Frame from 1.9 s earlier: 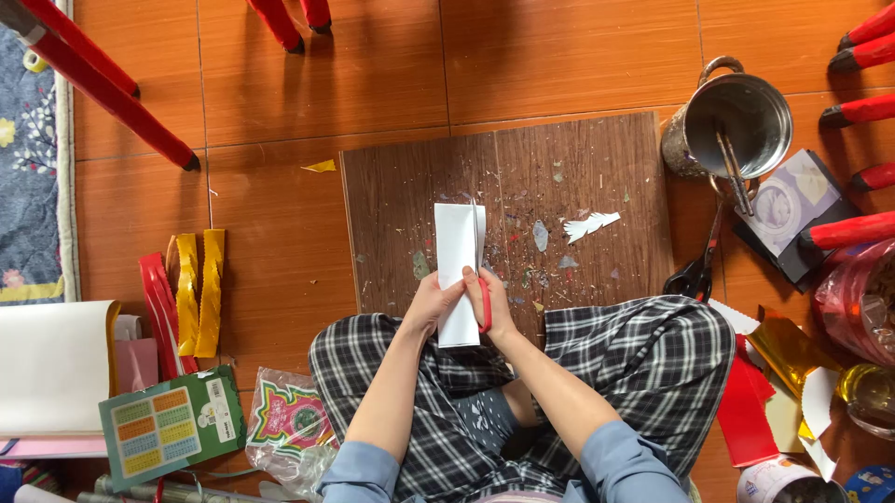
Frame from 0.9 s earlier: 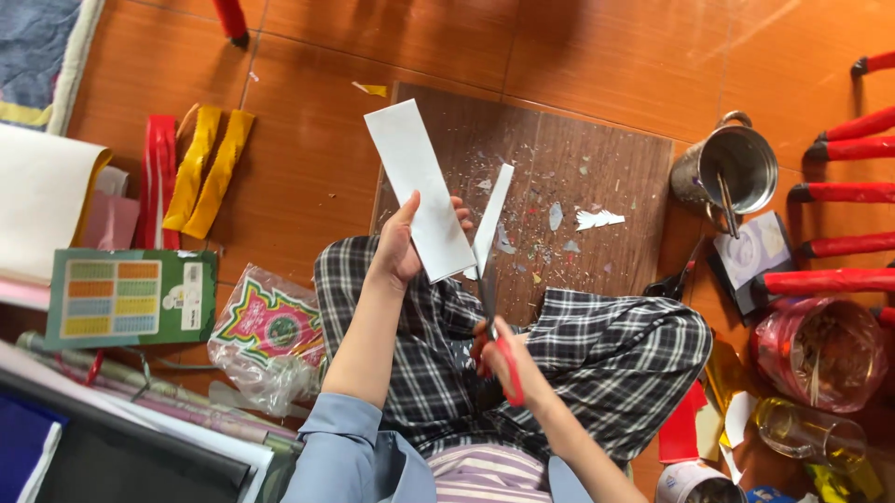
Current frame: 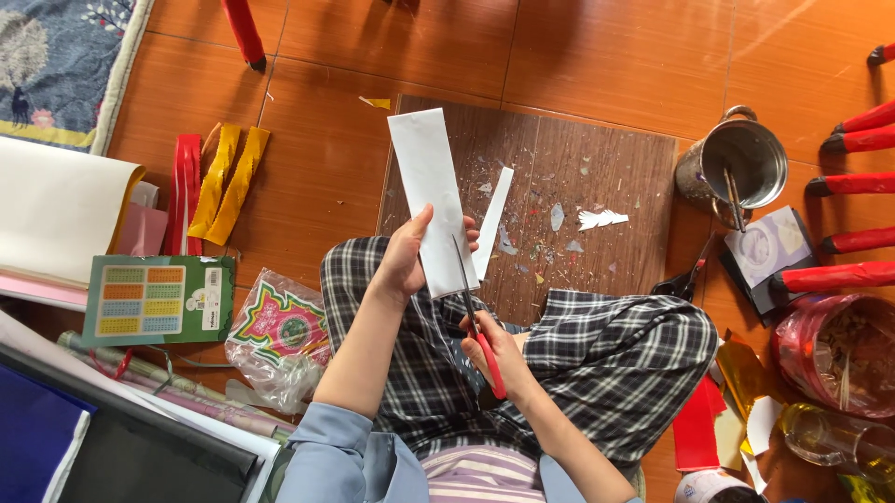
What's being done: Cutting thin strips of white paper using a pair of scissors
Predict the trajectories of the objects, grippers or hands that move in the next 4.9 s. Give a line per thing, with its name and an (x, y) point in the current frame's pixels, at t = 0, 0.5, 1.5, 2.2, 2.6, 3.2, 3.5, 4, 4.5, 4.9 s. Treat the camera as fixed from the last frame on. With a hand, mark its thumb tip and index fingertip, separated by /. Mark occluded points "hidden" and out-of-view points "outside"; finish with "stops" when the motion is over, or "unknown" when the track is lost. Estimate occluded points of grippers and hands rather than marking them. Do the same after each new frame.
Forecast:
red-handled scissors: (474, 319) (477, 317) (485, 290) (481, 244) (481, 237) (486, 238) (481, 257) (498, 292) (488, 322) (478, 318)
folded white paper: (434, 201) (440, 205) (465, 230) (461, 225) (463, 227) (461, 237) (444, 221) (426, 213) (436, 162) (448, 176)
left hand: (435, 206)/(463, 215) (438, 209)/(477, 223) (467, 212)/(466, 213) (471, 203)/(468, 212) (474, 206)/(471, 212) (472, 220)/(469, 223) (451, 206)/(448, 205) (427, 206)/(446, 201) (433, 163)/(471, 157) (442, 171)/(481, 174)
right hand: (460, 339)/(461, 328) (463, 333)/(470, 344) (476, 292)/(470, 313) (461, 227)/(463, 246) (458, 211)/(459, 234) (445, 222)/(455, 233) (450, 262)/(463, 255) (484, 297)/(494, 313) (474, 344)/(470, 321) (464, 345)/(466, 321)

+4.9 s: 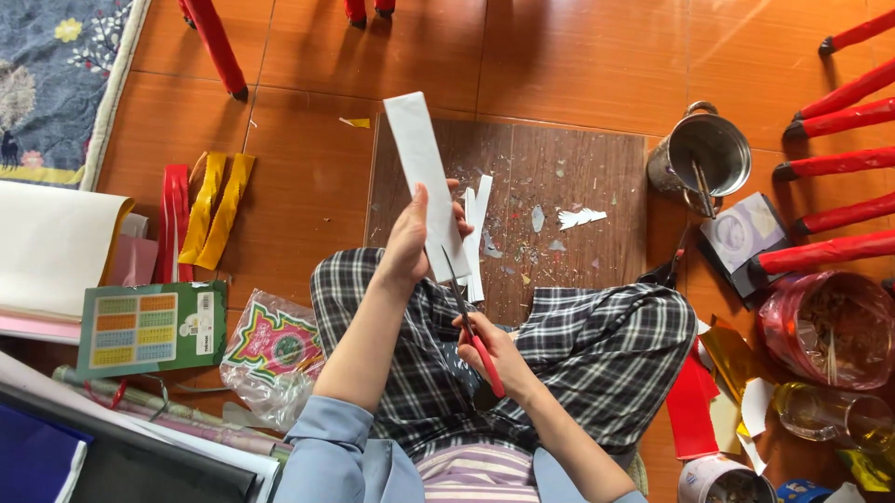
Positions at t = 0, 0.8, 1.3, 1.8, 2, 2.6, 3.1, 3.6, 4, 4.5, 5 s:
red-handled scissors: (466, 321) (469, 311) (472, 315) (470, 326) (471, 331) (471, 327) (472, 320) (476, 319) (486, 309) stops
folded white paper: (427, 187) (444, 195) (442, 198) (451, 234) (443, 244) (451, 261) (460, 275) (464, 271) (484, 279) stops
left hand: (420, 183)/(457, 183) (432, 192)/(474, 195) (432, 198)/(470, 194) (438, 192)/(471, 191) (416, 177)/(454, 177) (422, 184)/(463, 187) (436, 193)/(470, 197) (440, 199)/(444, 221) (467, 215)/(472, 233) (471, 220)/(471, 244) (479, 237)/(508, 245)
right hand: (454, 348)/(454, 325) (457, 337)/(453, 318) (455, 328)/(462, 336) (452, 332)/(463, 336) (452, 342)/(462, 348) (451, 338)/(479, 346) (455, 328)/(478, 337) (457, 327)/(479, 338) (467, 312)/(468, 287) (468, 312)/(485, 328) (471, 304)/(468, 305)

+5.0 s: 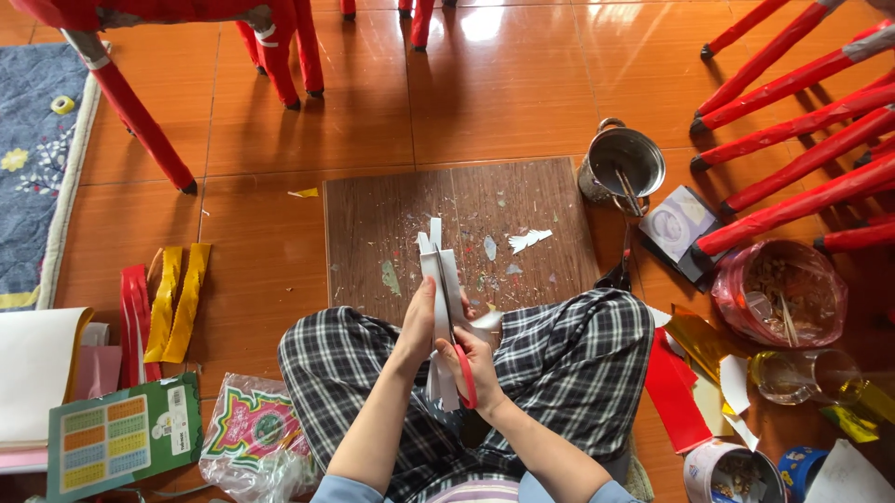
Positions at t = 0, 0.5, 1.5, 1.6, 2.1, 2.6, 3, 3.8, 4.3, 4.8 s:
red-handled scissors: (454, 340) (449, 337) (453, 296) (453, 295) (440, 307) (450, 306) (478, 297) (456, 314) (470, 307) (497, 272)
folded white paper: (446, 316) (434, 320) (439, 291) (438, 291) (427, 294) (438, 298) (414, 286) (409, 300) (445, 287) (465, 309)
thin white paper strip: hidden hidden (385, 279) (387, 277) (382, 245) stops
left hand: (429, 275)/(459, 276) (423, 275)/(452, 274) (375, 260)/(366, 248) (375, 257)/(365, 246) (410, 258)/(430, 263) (428, 255)/(439, 255) (428, 250)/(418, 250) (406, 255)/(413, 250) (441, 279)/(433, 307) (468, 307)/(462, 323)
right hand: (436, 340)/(435, 341) (430, 335)/(424, 328) (439, 303)/(462, 313) (437, 301)/(458, 313) (431, 314)/(435, 318) (432, 312)/(448, 312) (462, 304)/(463, 302) (465, 330)/(444, 333) (501, 297)/(448, 320) (473, 298)/(479, 277)

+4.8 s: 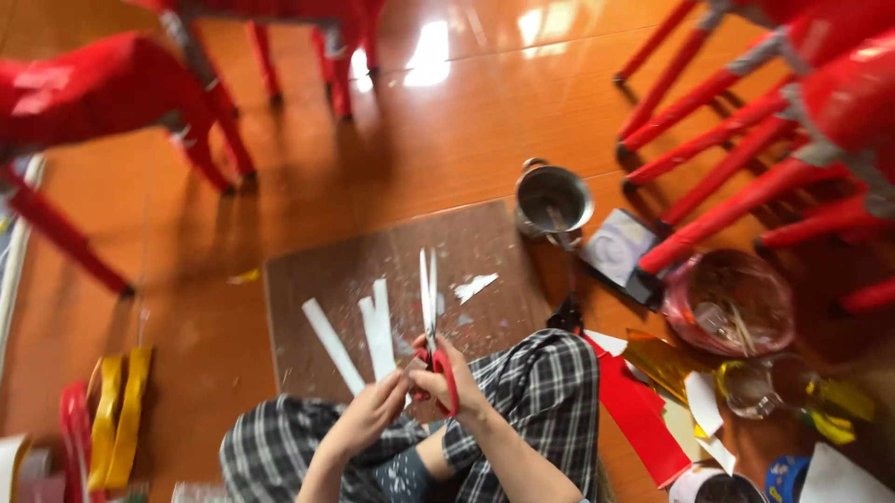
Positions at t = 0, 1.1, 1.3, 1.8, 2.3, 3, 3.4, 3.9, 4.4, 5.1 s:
red-handled scissors: (432, 341) (404, 386) (403, 379) (399, 390) (397, 386) (392, 389) (391, 387) (397, 387) (412, 379) (414, 357)
folded white paper: (406, 384) (313, 268) (329, 274) (312, 288) (337, 312) (357, 355) (364, 366) (375, 366) (393, 380) (388, 329)
left hand: (408, 382)/(404, 400) (333, 291)/(355, 287) (344, 294)/(364, 291) (309, 280)/(334, 282) (314, 284)/(342, 286) (312, 286)/(335, 288) (323, 294)/(345, 301) (350, 308)/(349, 313) (388, 321)/(389, 326) (383, 355)/(388, 372)
right hand: (410, 373)/(415, 349) (388, 405)/(388, 389) (387, 396)/(390, 385) (384, 408)/(397, 409) (383, 405)/(386, 398) (377, 406)/(401, 411) (375, 399)/(402, 406) (380, 400)/(406, 402) (392, 379)/(399, 390) (402, 366)/(399, 369)

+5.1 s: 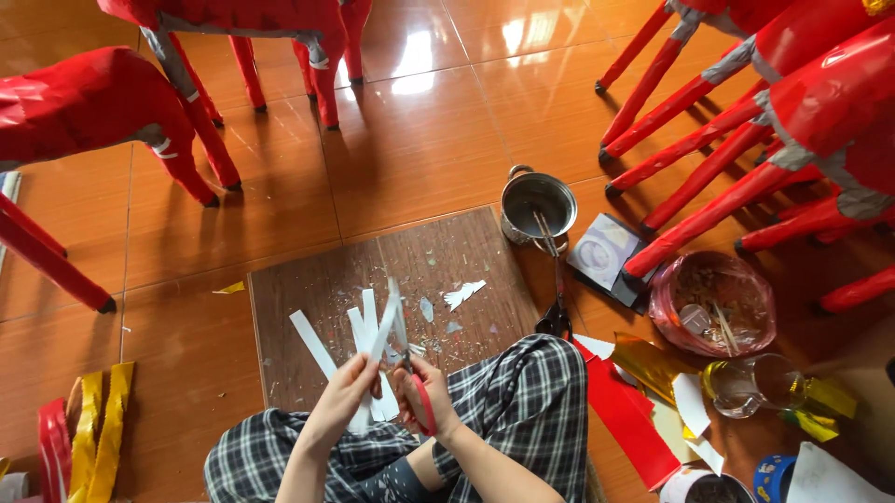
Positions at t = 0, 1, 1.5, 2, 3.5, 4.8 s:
red-handled scissors: (410, 363) (380, 396) (381, 396) (392, 395) (386, 397) (391, 386)
folded white paper: (383, 335) (291, 285) (327, 296) (336, 303) (322, 314) (370, 348)
left hand: (378, 361)/(383, 379) (294, 295)/(310, 294) (324, 298)/(339, 301) (337, 298)/(355, 298) (297, 301)/(328, 305) (358, 314)/(356, 316)
right hand: (397, 372)/(395, 375) (370, 420)/(368, 410) (370, 421)/(373, 408) (377, 414)/(377, 400) (366, 412)/(382, 405) (370, 405)/(375, 395)

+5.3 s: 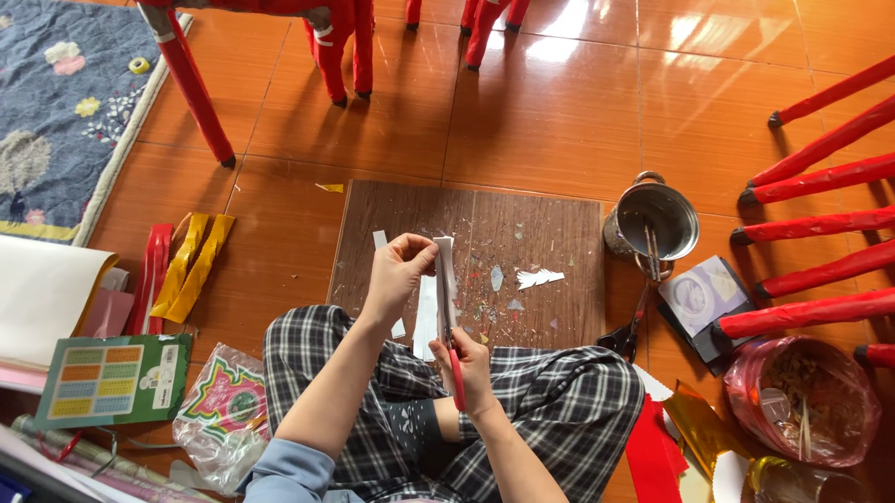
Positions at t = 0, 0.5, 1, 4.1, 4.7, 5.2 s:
red-handled scissors: (450, 341) (455, 333) (452, 336) (494, 317) (483, 324) (457, 322)
folded white paper: (445, 300) (455, 316) (453, 320) (246, 304) stops
thin white paper strip: (380, 242) (380, 242) (380, 242) (380, 242) (380, 242) (370, 269)
left hand: (438, 246)/(436, 247) (450, 270)/(450, 275) (446, 273)/(445, 276) (397, 258)/(398, 235) (399, 263)/(388, 249) (386, 249)/(387, 251)
right hand: (431, 343)/(439, 354) (438, 337)/(446, 341) (432, 335)/(444, 343) (480, 321)/(481, 317) (468, 331)/(470, 323) (442, 338)/(440, 330)

